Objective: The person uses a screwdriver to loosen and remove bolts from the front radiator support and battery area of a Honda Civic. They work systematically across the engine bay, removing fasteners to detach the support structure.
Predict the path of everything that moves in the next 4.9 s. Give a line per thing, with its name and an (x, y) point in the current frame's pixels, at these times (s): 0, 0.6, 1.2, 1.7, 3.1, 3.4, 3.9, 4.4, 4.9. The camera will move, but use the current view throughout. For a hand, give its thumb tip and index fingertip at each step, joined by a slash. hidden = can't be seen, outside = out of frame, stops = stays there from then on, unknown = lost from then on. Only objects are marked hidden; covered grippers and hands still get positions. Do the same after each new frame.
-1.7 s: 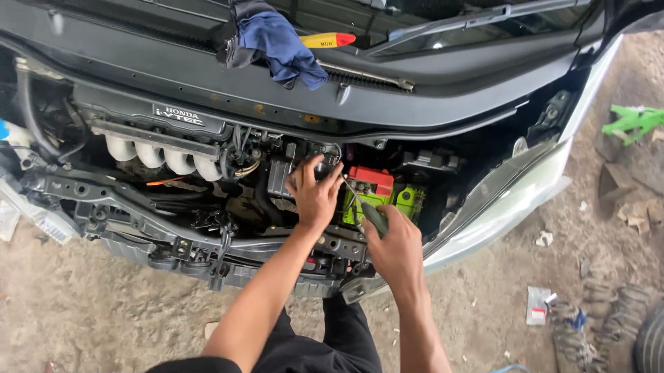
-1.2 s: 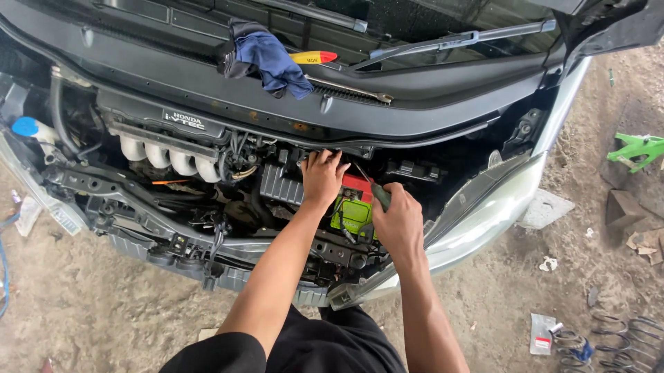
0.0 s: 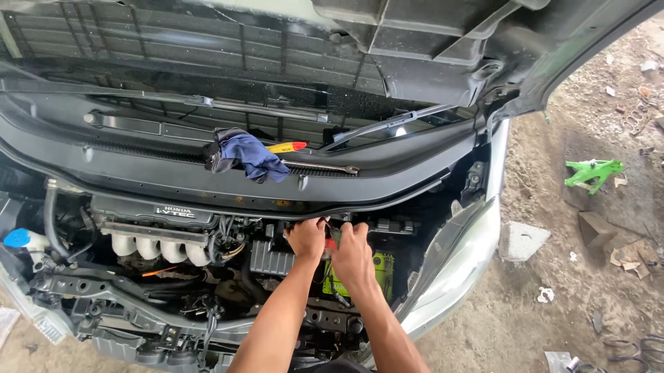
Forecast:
green-handled screwdriver: (335, 234) (336, 230) (339, 225) (336, 232) (374, 234) (371, 229) (367, 228) (363, 227) (359, 227)
left hand: (324, 223)/(321, 222) (324, 224)/(322, 222) (326, 223)/(323, 222) (326, 224)/(324, 221) (348, 224)/(343, 225) (350, 226)/(346, 230) (350, 223)/(347, 230) (346, 226)/(342, 227) (348, 218)/(344, 225)
right hand: (329, 250)/(344, 234) (328, 230)/(342, 233) (333, 225)/(347, 226) (332, 241)/(344, 231) (370, 231)/(378, 232) (362, 227)/(373, 229) (360, 226)/(370, 232) (353, 218)/(363, 213) (343, 215)/(356, 214)

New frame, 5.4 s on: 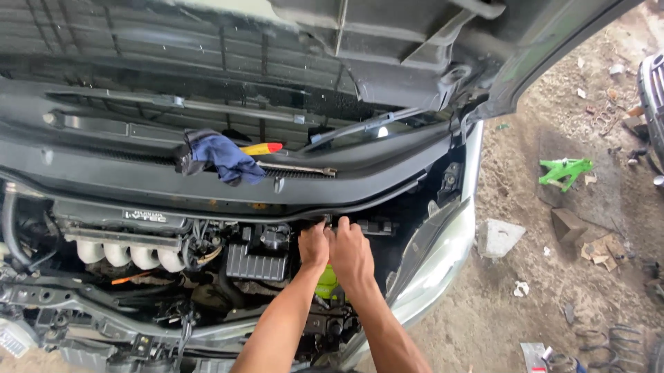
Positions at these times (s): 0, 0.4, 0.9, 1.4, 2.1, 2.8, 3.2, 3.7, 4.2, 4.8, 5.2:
green-handled screwdriver: (334, 230) (337, 227) (386, 230) (394, 249) (336, 267) (322, 264) (318, 261) stops
left hand: (330, 224)/(327, 216) (327, 223)/(326, 222) (353, 227)/(348, 219) (355, 240)/(355, 234) (311, 262)/(308, 255) (307, 262)/(305, 256) (308, 264)/(307, 256) (306, 261)/(306, 254) stops
right hand: (328, 232)/(342, 226) (331, 227)/(345, 230) (384, 235)/(391, 224) (390, 252)/(395, 244) (333, 272)/(336, 262) (320, 267)/(325, 258) (316, 265)/(324, 253) (308, 261)/(322, 250) (311, 263)/(319, 258) (314, 269)/(323, 255) (319, 268)/(321, 255)

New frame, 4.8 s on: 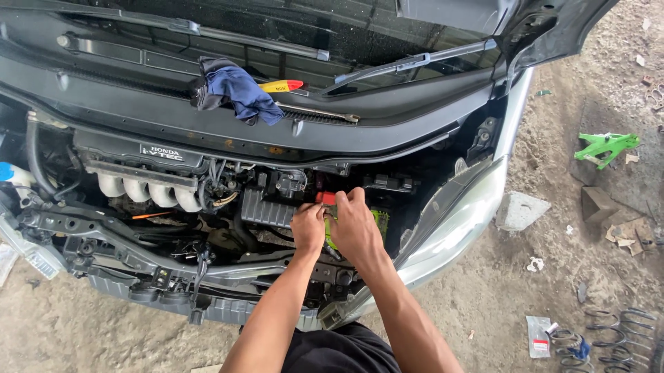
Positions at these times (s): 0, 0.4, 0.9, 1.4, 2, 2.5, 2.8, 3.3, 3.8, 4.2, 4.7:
green-handled screwdriver: (332, 211) (330, 212) (335, 211) (329, 210) (361, 227) (550, 181) (559, 155) (553, 147) (551, 146) (551, 146) (551, 126)
left hand: (322, 210)/(322, 204) (324, 210)/(323, 205) (324, 213)/(323, 207) (321, 213)/(321, 208) (335, 214)/(334, 209) (485, 166)/(479, 153) (490, 140)/(486, 130) stops
right hand: (328, 218)/(339, 204) (333, 218)/(337, 206) (344, 226)/(346, 205) (339, 223)/(343, 211) (362, 240)/(369, 229) (547, 185)/(560, 178) (556, 160)/(562, 153) (553, 154)/(557, 146) (551, 153)/(556, 144) (551, 152)/(554, 146) (550, 127)/(559, 113)

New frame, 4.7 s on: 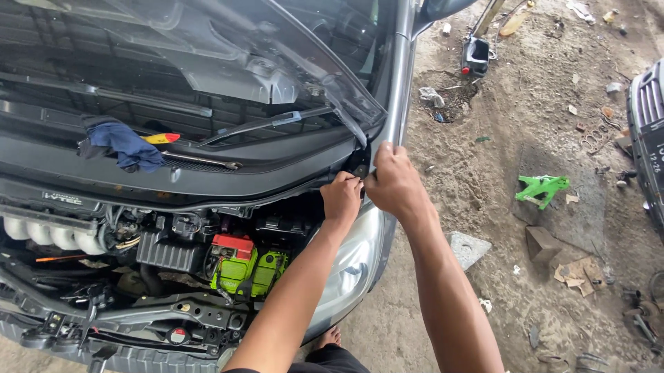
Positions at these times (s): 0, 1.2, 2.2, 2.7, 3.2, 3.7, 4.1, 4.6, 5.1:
green-handled screwdriver: (372, 175) (377, 173) (392, 173) (384, 172) (382, 166) (373, 165) (374, 165) (373, 165) (351, 199)
left hand: (361, 184)/(359, 178) (359, 183)/(359, 181) (363, 179)/(364, 176) (362, 175)/(363, 169) (362, 174)/(362, 168) (365, 172)/(363, 167) (364, 173)/(362, 168) (364, 175)/(361, 169) (346, 195)/(347, 178)
right hand: (370, 176)/(379, 165) (373, 176)/(385, 162) (382, 169)/(396, 170) (379, 170)/(389, 167) (378, 168)/(390, 155) (372, 153)/(388, 149) (373, 153)/(391, 154) (369, 161)/(386, 154) (345, 198)/(356, 195)

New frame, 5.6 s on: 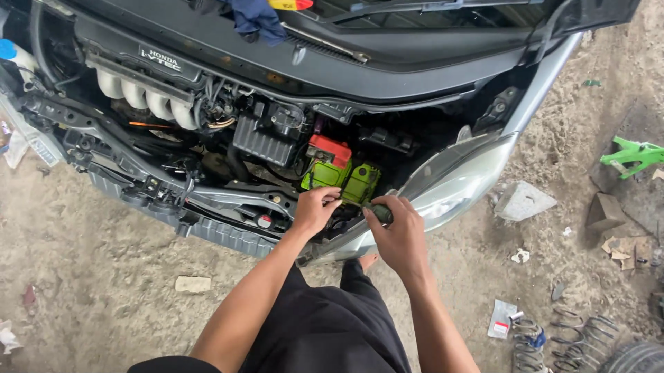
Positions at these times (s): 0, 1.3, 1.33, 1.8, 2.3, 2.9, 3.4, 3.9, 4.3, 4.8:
green-handled screwdriver: (375, 210) (300, 229) (300, 229) (303, 220) (300, 221) (307, 229) (306, 238) (299, 238) (307, 230) (299, 230)
left hand: (339, 203)/(340, 190) (306, 223)/(306, 213) (306, 223)/(306, 213) (307, 220)/(309, 214) (309, 219)/(309, 214) (312, 217)/(310, 215) (310, 217)/(311, 211) stops
right hand: (365, 211)/(374, 203) (293, 225)/(302, 222) (293, 224)/(302, 222) (294, 214)/(306, 225) (296, 222)/(311, 220) (300, 228)/(323, 222) (296, 234)/(315, 234) (292, 246)/(305, 242) (301, 238)/(314, 229) (294, 229)/(309, 231)

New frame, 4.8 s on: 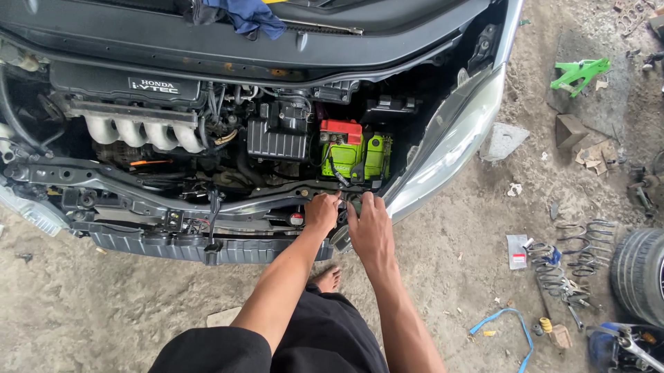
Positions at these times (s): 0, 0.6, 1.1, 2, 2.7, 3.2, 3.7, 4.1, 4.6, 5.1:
green-handled screwdriver: (355, 204) (366, 202) (362, 194) (361, 179) (360, 187) (359, 183) (384, 223) (375, 232) (370, 231) (369, 231)
left hand: (337, 201)/(339, 194) (341, 197)/(341, 188) (345, 191)/(345, 185) (349, 185)/(346, 185) (345, 187)/(347, 183) (345, 187)/(347, 182) (361, 215)/(362, 203) (353, 243)/(353, 217) stops
right hand: (351, 205)/(363, 202) (362, 201)/(367, 198) (358, 195)/(364, 191) (355, 181)/(368, 170) (353, 187)/(369, 178) (357, 182)/(365, 184) (385, 227)/(388, 218) (375, 239)/(375, 227) stops

